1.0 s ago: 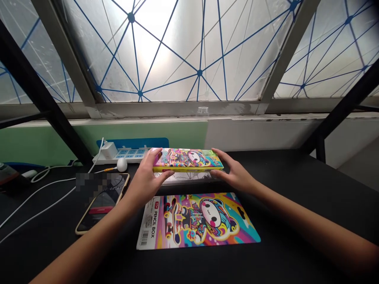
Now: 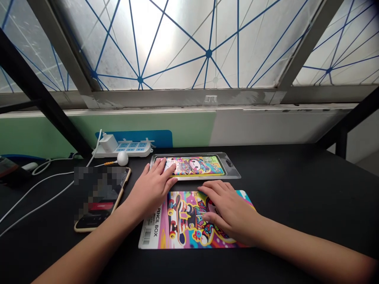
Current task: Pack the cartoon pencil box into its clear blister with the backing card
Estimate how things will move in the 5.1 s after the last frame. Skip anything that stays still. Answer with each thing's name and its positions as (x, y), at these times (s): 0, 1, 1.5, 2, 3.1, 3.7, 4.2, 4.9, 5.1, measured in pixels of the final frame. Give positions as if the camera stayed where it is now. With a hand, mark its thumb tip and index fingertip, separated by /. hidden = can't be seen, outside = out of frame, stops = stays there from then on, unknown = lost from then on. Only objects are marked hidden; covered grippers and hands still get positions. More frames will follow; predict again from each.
green cartoon pencil box: (189, 166) (180, 181) (188, 184) (188, 184) hidden hidden hidden hidden hidden
clear plastic blister: (193, 167) (185, 184) (194, 186) (196, 186) hidden hidden hidden hidden hidden
cartoon printed backing card: (198, 219) (253, 189) (265, 190) (262, 188) (262, 193) (207, 192) (213, 192) stops
left hand: (174, 177)/(175, 165) (180, 183)/(176, 182) (181, 185)/(178, 181) (181, 187)/(180, 176) unknown
right hand: (200, 214)/(199, 193) (236, 170)/(237, 169) (238, 173)/(246, 175) (236, 170)/(243, 172) (243, 187)/(235, 170) (182, 188)/(183, 172) (229, 171)/(228, 167) (230, 186)/(230, 175) (229, 186)/(230, 175)

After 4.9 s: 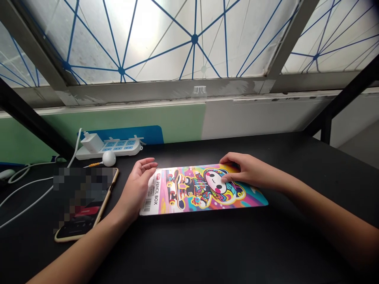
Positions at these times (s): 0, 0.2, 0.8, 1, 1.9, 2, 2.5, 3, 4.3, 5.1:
green cartoon pencil box: hidden hidden (194, 167) (189, 176) (187, 185) (186, 185) (187, 185) (191, 181) hidden hidden
clear plastic blister: hidden hidden hidden (190, 169) (188, 183) (187, 184) (188, 183) (192, 181) hidden hidden
cartoon printed backing card: (203, 189) (202, 186) (194, 186) (190, 187) (189, 204) (190, 204) (191, 204) (194, 199) (188, 179) (190, 178)
left hand: (156, 165)/(154, 160) (160, 168)/(159, 161) (165, 181)/(160, 174) (166, 187)/(164, 193) (172, 199)/(169, 171) (172, 199)/(169, 170) (173, 199)/(169, 169) (185, 199)/(180, 164) (177, 202)/(176, 172) (169, 202)/(172, 168)
right hand: (220, 178)/(221, 167) (220, 178)/(221, 167) (221, 176)/(231, 168) (217, 184)/(224, 191) (211, 200)/(202, 183) (210, 197)/(202, 172) (213, 198)/(203, 167) (212, 183)/(211, 158) (206, 197)/(196, 178) (165, 216)/(159, 183)

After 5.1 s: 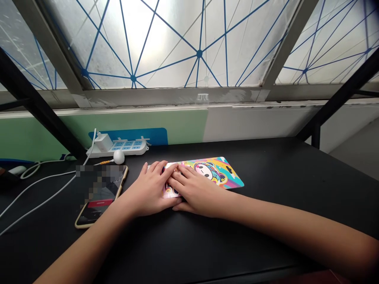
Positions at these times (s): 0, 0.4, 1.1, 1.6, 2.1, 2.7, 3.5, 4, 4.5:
green cartoon pencil box: hidden hidden hidden hidden (180, 177) (176, 170) (182, 167) stops
clear plastic blister: hidden hidden hidden (146, 176) (184, 179) (178, 171) (185, 167) (186, 166) (186, 169)
cartoon printed backing card: (195, 175) (196, 174) (201, 176) (219, 173) (240, 172) (243, 184) (192, 205) (189, 206) (189, 206)
left hand: (177, 195)/(178, 166) (170, 196)/(175, 164) (165, 196)/(175, 163) (181, 196)/(182, 164) (187, 196)/(182, 166) (172, 176)/(170, 162) (176, 172)/(177, 162) stops
right hand: (174, 207)/(167, 179) (171, 214)/(161, 178) (216, 203)/(199, 172) (189, 212)/(179, 175) (211, 189)/(197, 172) (231, 198)/(208, 188) (158, 230)/(151, 217) (169, 195)/(172, 198) (200, 170)/(197, 157)

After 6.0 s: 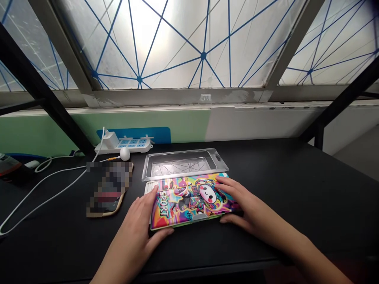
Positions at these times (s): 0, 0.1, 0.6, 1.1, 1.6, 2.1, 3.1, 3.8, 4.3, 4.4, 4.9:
green cartoon pencil box: (192, 200) (194, 200) (196, 203) (193, 199) (193, 196) (185, 196) (188, 198) (191, 197) (183, 153) (182, 158) (182, 161)
cartoon printed backing card: (150, 188) (150, 188) (150, 188) (150, 188) (150, 188) (150, 188) (150, 188) (150, 188) (150, 188) (150, 188) (192, 195)
left hand: (166, 222)/(159, 187) (165, 221)/(157, 186) (165, 222)/(147, 183) (160, 214)/(155, 193) (160, 211)/(153, 190) (157, 212)/(148, 182) (154, 214)/(151, 191) (145, 209)/(139, 181) (162, 162)/(155, 144) (161, 166)/(156, 150) (171, 174)/(167, 156)
right hand: (222, 216)/(215, 188) (224, 217)/(215, 187) (226, 174)/(219, 176) (229, 212)/(221, 185) (222, 181)/(229, 185) (187, 183)/(190, 184) (231, 230)/(217, 188) (229, 200)/(224, 179) (210, 159)/(210, 147) (210, 163)/(208, 151) (205, 181)/(201, 175)

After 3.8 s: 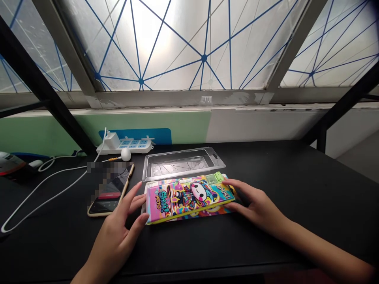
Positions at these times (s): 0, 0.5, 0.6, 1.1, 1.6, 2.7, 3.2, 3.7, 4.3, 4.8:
green cartoon pencil box: (189, 198) (183, 154) (181, 159) (182, 162) (180, 162) (177, 173) (177, 173) (178, 179) (187, 184) (193, 182)
clear plastic blister: (183, 163) (183, 163) (183, 163) (184, 159) (182, 161) (181, 173) (182, 171) (183, 177) (193, 178) (194, 178)
cartoon printed backing card: (198, 213) (198, 213) (198, 213) (191, 197) (193, 205) (244, 186) (250, 176) (248, 182) (242, 187) (249, 182)
left hand: (144, 209)/(138, 181) (161, 162)/(155, 145) (161, 167)/(156, 151) (171, 175)/(167, 157) (181, 171)/(175, 156) (174, 170)/(170, 166) (174, 171)/(172, 165) (179, 177)/(178, 168) (189, 178)/(191, 173) (154, 154)/(163, 152)
right hand: (228, 202)/(223, 181) (210, 161)/(209, 149) (209, 164)/(208, 152) (204, 182)/(200, 177) (195, 189)/(199, 183) (217, 165)/(224, 173) (224, 158)/(229, 165) (220, 160)/(227, 169) (215, 164)/(224, 173) (229, 172)/(228, 170)

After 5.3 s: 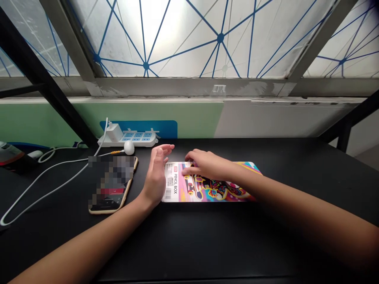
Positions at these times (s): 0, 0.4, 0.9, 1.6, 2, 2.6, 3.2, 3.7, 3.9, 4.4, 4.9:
green cartoon pencil box: hidden hidden hidden (203, 174) (201, 176) (206, 174) (205, 182) hidden hidden hidden hidden
cartoon printed backing card: (212, 183) (215, 182) (214, 180) (209, 192) (206, 194) (207, 156) (205, 169) (204, 174) stops
left hand: (161, 149)/(172, 148) (186, 172)/(189, 165) (192, 173)/(187, 157) (203, 189)/(197, 174) (194, 188)/(191, 167) (196, 187)/(202, 161) (193, 182)/(187, 181) (198, 192)/(195, 169) (200, 195)/(191, 161) (197, 193)/(191, 162) (195, 193)/(192, 161)
right hand: (183, 171)/(186, 163) (213, 167)/(215, 161) (228, 167)/(236, 163) (225, 188)/(216, 178) (220, 198)/(209, 181) (225, 184)/(224, 155) (225, 180)/(216, 171) (211, 200)/(202, 173) (210, 203)/(202, 173) (217, 215)/(204, 174) (210, 215)/(199, 173)

